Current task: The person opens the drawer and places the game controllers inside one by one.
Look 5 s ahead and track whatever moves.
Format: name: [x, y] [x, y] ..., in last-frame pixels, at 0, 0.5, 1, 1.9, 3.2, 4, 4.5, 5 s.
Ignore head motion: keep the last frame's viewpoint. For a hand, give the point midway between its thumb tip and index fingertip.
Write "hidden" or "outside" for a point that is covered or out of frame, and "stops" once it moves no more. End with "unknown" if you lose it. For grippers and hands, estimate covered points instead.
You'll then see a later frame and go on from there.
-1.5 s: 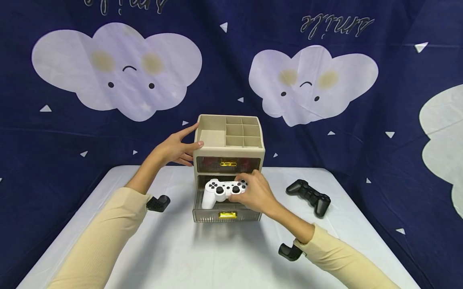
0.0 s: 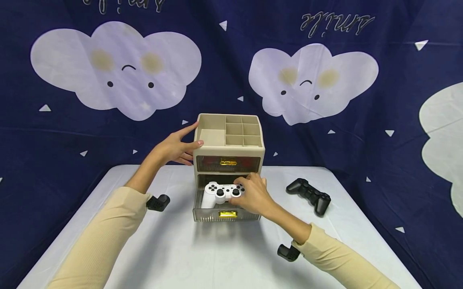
white game controller: [227, 193] [226, 193] [226, 193] [226, 193] [227, 191] [227, 183] stops
clear drawer with gold handle: [227, 211] [227, 211] [227, 211] [227, 211] [226, 209] [226, 197] [227, 189] [227, 183]
right hand: [233, 194] [230, 187] [225, 194] [230, 233] [230, 218] [230, 203] [229, 192] [229, 186]

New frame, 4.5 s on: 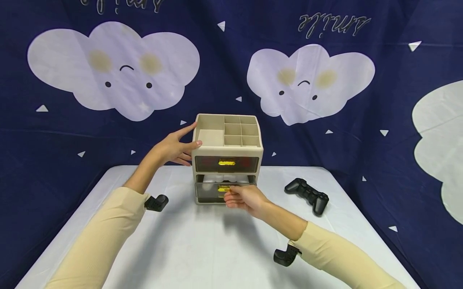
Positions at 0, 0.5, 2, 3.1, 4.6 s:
clear drawer with gold handle: [220, 200] [220, 200] [220, 200] [225, 196] [225, 214]
right hand: [228, 192] [228, 186] [232, 195] [228, 198] [229, 222]

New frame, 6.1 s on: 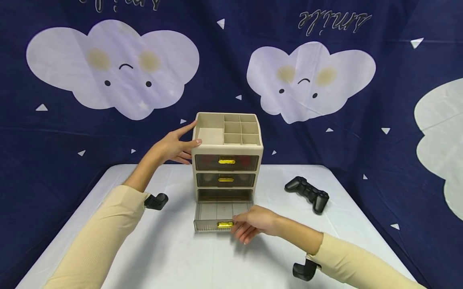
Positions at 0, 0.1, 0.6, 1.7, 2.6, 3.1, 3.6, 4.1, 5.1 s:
black game controller: [308, 192] [308, 192] [308, 192] [308, 192] [308, 192] [307, 191] [307, 191] [307, 190] [303, 184]
right hand: [232, 226] [234, 222] [254, 191] [309, 172] [320, 186] [317, 192] [314, 193] [314, 192] [309, 185]

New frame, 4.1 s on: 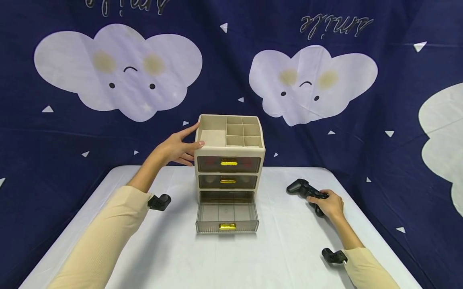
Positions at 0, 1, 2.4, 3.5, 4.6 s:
black game controller: [309, 193] [305, 186] [266, 194] [236, 198] [226, 204]
right hand: [316, 195] [312, 188] [272, 195] [243, 199] [230, 205]

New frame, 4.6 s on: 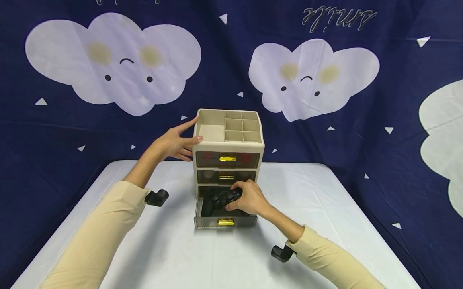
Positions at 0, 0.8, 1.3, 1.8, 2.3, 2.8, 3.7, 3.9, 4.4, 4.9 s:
right hand: [229, 200] [229, 202] [230, 204] [231, 204] [229, 197] [223, 210] [229, 233] [228, 229] [229, 222] unknown

